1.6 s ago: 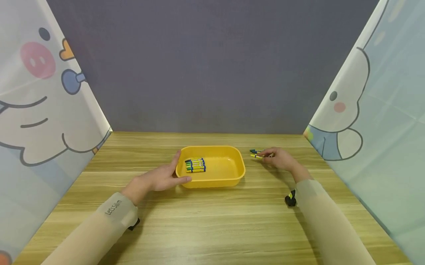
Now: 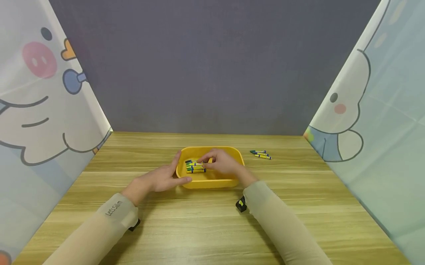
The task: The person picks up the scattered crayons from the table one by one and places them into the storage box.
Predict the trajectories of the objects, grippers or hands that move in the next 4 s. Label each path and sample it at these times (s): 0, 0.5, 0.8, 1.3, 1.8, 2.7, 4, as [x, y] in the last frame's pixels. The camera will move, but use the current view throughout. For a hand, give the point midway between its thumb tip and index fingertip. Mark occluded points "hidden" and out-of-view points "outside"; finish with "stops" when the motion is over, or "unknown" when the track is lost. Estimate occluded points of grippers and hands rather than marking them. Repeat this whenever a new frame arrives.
yellow crayon: [197, 164] [195, 173] stops
right hand: [198, 167] [195, 175] [196, 177] [195, 176] [196, 170] [266, 155] [263, 157]

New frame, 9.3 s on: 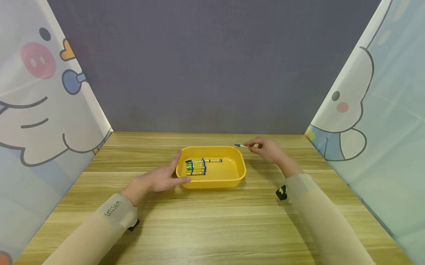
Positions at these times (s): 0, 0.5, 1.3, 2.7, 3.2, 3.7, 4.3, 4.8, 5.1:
blue crayon: [243, 146] [223, 150] [212, 156] [214, 162] stops
green crayon: [259, 151] [259, 151] [259, 151] [259, 151] [259, 151] [259, 151] [258, 151] [254, 148] [245, 145]
right hand: [247, 148] [226, 152] [214, 158] [215, 163] [220, 150] [258, 149] [262, 152] [258, 150] [248, 147]

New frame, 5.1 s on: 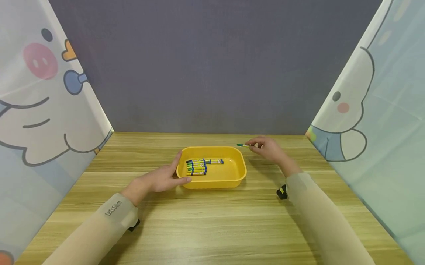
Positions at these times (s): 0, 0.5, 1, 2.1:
green crayon: [245, 146] [225, 152] [213, 156] [215, 164]
right hand: [249, 147] [228, 155] [214, 159] [216, 167]

